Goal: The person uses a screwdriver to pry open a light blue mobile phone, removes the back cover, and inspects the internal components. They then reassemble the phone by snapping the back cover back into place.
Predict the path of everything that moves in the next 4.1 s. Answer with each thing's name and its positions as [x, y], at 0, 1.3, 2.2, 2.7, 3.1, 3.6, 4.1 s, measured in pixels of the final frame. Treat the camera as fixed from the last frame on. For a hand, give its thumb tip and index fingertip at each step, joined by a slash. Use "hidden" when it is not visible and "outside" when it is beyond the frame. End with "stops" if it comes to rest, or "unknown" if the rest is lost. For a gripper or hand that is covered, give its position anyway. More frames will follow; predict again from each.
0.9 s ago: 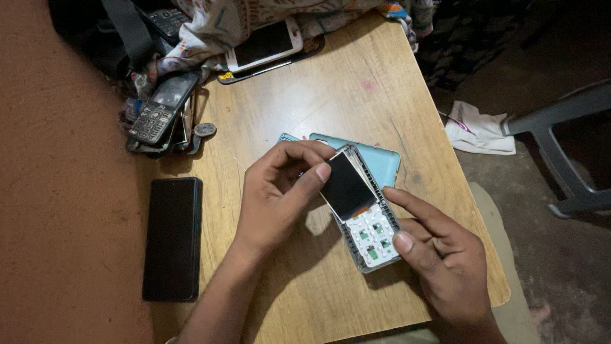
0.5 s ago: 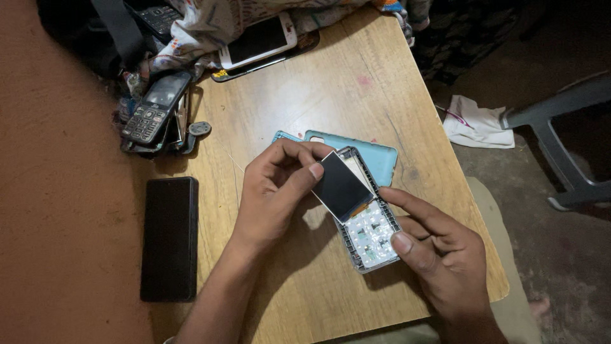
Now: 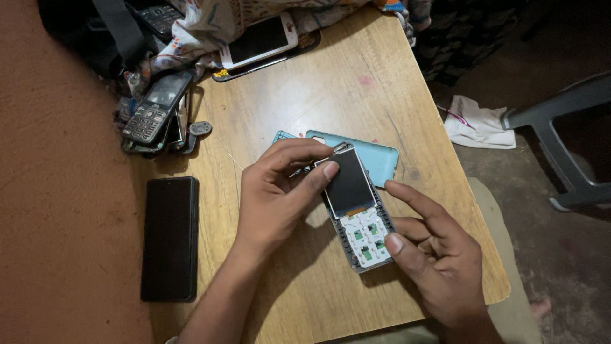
left hand: [328, 169]/[329, 153] [318, 178]/[319, 146] [319, 181]/[323, 152] [319, 181]/[323, 152] [319, 181]/[323, 152] [319, 180]/[323, 151] [315, 165]/[315, 149]
right hand: [389, 235]/[394, 187] [396, 233]/[400, 187] [396, 227]/[405, 182] [400, 230]/[401, 190] [399, 232]/[394, 195] [398, 231]/[393, 193] [399, 225]/[404, 178]

